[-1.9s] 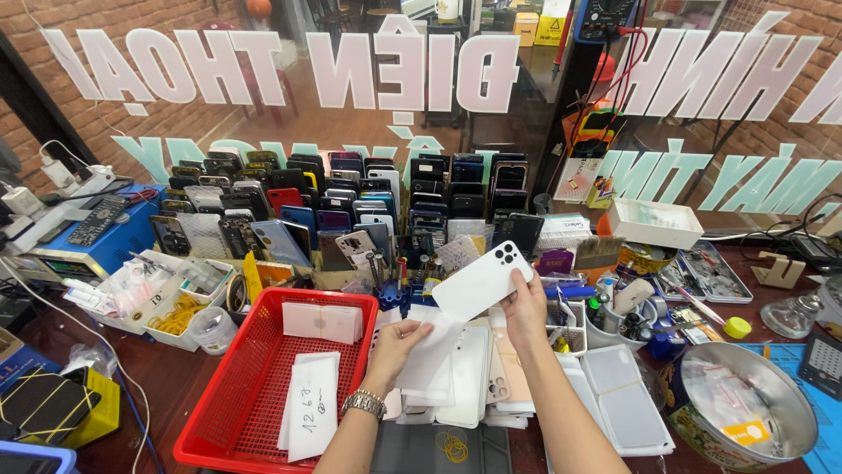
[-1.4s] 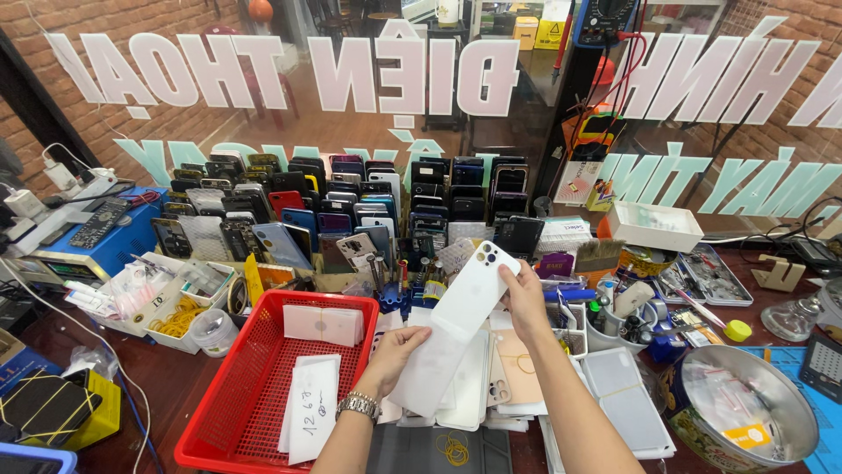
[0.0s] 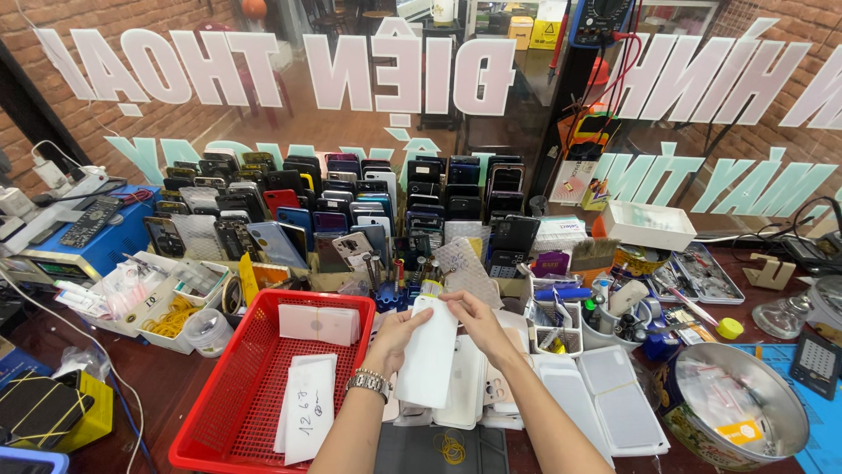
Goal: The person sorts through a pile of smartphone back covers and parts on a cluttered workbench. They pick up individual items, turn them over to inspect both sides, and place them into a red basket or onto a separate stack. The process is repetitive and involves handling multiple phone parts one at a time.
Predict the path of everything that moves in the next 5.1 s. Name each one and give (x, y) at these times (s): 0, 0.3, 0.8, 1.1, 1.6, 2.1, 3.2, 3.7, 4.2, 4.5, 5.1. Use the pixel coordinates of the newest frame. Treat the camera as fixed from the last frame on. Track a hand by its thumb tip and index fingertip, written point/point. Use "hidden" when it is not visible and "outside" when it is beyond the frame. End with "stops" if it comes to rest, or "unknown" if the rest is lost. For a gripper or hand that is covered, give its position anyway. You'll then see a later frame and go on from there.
white phone back cover: (429, 349) (424, 341) (309, 350) (311, 390) hidden hidden hidden hidden hidden hidden hidden
translucent white sleeve: (426, 357) (419, 347) (296, 360) (297, 394) (301, 402) stops
white phone back cover: (463, 382) (463, 382) (463, 382) (463, 382) (463, 382) (463, 382) (461, 356) (472, 293) (461, 317) (449, 343) (479, 290)
white sleeve with handwritten label: hidden hidden (423, 349) (423, 349) (423, 349) (423, 349) (420, 312) (408, 325) (389, 302) (401, 304) (413, 357)
left hand: (430, 312)/(435, 317) (420, 321)/(424, 317) (301, 343)/(302, 336) (294, 389)/(287, 381) (347, 328)/(345, 325) (419, 362)/(394, 338) (415, 330)/(419, 324) (410, 316)/(409, 319) (373, 296)/(375, 286) (347, 305)/(383, 291) (420, 332)/(422, 338)
right hand: (451, 304)/(441, 300) (442, 309)/(445, 287) (333, 349)/(339, 329) (312, 386)/(316, 383) (375, 318)/(370, 314) (457, 363)/(485, 323) (463, 323)/(457, 317) (495, 274)/(495, 266) (465, 288)/(460, 284) (444, 310)/(433, 315) (496, 269)/(492, 261)

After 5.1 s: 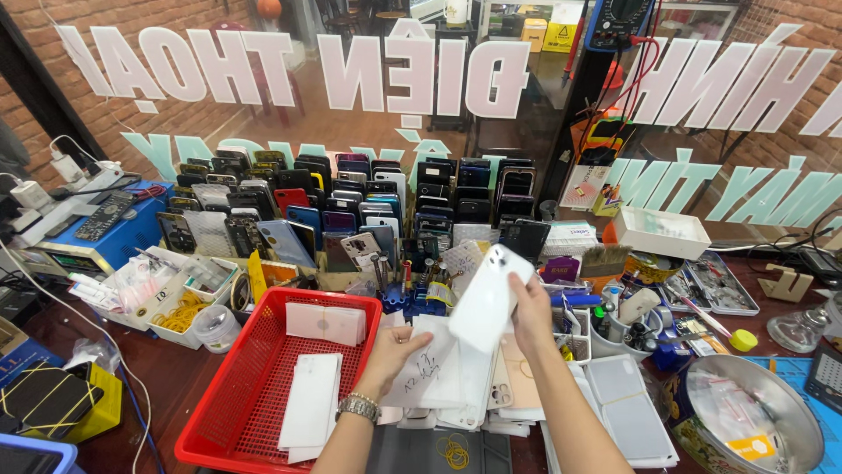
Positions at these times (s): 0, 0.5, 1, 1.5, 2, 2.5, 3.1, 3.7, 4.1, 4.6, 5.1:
white phone back cover: (491, 298) (483, 284) (451, 316) (426, 355) hidden hidden hidden hidden hidden hidden hidden
white sleeve with handwritten label: (422, 362) (427, 362) (428, 379) (423, 366) (346, 343) (312, 397) (308, 402) (316, 404) stops
white sleeve with handwritten number: (447, 384) (447, 384) (447, 384) (447, 384) (447, 384) (447, 384) (447, 384) (447, 384) (434, 357) (427, 356) (434, 370)
left hand: (430, 337)/(432, 343) (432, 334)/(435, 342) (430, 334)/(438, 340) (420, 316)/(425, 320) (334, 333)/(330, 322) (290, 389)/(289, 375) (322, 380)/(317, 359) (406, 347)/(406, 337) (414, 352)/(413, 345) (417, 343)/(420, 341) (420, 358)/(425, 359)
right hand: (508, 276)/(504, 268) (510, 277)/(511, 265) (468, 294)/(478, 265) (443, 325)/(436, 310) (369, 334)/(378, 308) (314, 383)/(313, 384) (341, 341)/(335, 345) (429, 374)/(458, 337) (434, 371)/(445, 356) (471, 359)/(491, 337) (499, 351)/(516, 334)

